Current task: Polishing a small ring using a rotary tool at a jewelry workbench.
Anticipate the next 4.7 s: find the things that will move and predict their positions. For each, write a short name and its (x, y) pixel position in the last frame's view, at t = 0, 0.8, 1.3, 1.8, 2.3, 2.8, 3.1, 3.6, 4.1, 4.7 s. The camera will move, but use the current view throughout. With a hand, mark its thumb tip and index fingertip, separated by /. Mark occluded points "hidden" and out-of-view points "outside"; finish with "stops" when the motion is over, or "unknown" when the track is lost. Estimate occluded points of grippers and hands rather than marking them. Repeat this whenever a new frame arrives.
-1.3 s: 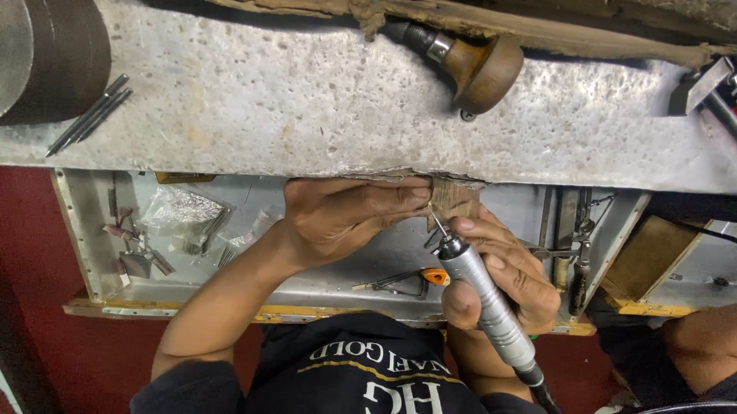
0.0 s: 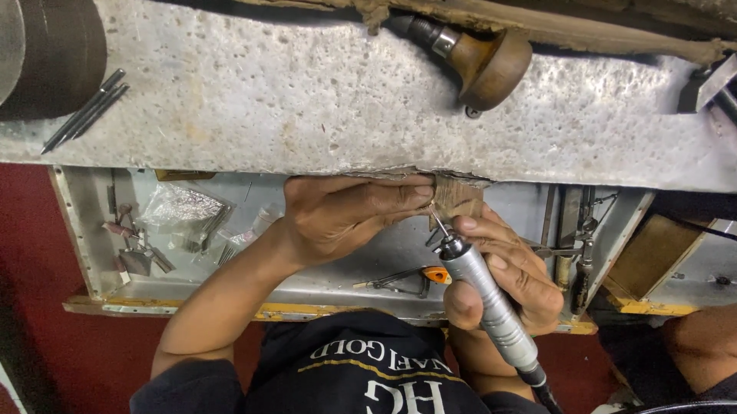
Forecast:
silver rotary tool handpiece: (488, 301) (489, 302) (493, 306) (512, 308) (509, 307) (506, 306) stops
left hand: (409, 214)/(418, 192) (417, 211)/(423, 197) (424, 207)/(424, 197) stops
right hand: (459, 298)/(483, 259) (457, 300)/(481, 259) (476, 299)/(489, 265) (490, 296)/(508, 258) (488, 293)/(505, 258) (487, 294)/(502, 257) (486, 295)/(502, 258) (481, 294)/(498, 257) stops

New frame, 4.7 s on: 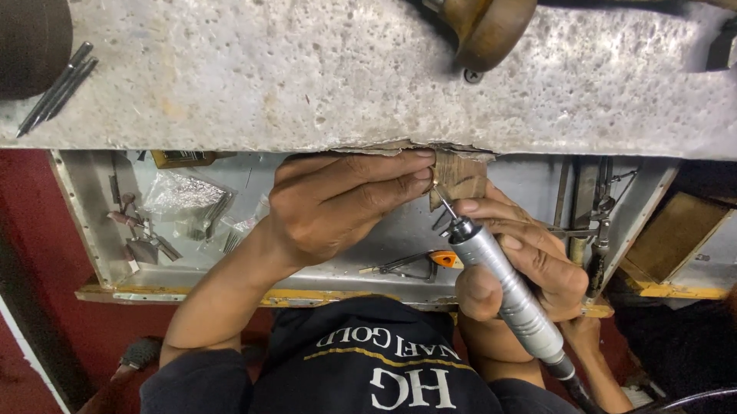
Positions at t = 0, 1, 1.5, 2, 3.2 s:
small gold ring: (435, 182) (434, 183) (432, 184) (433, 184) (418, 188)
left hand: (417, 186)/(427, 176) (419, 186)/(426, 178) (419, 186)/(425, 175) (421, 186)/(423, 176) (412, 179)/(409, 176)

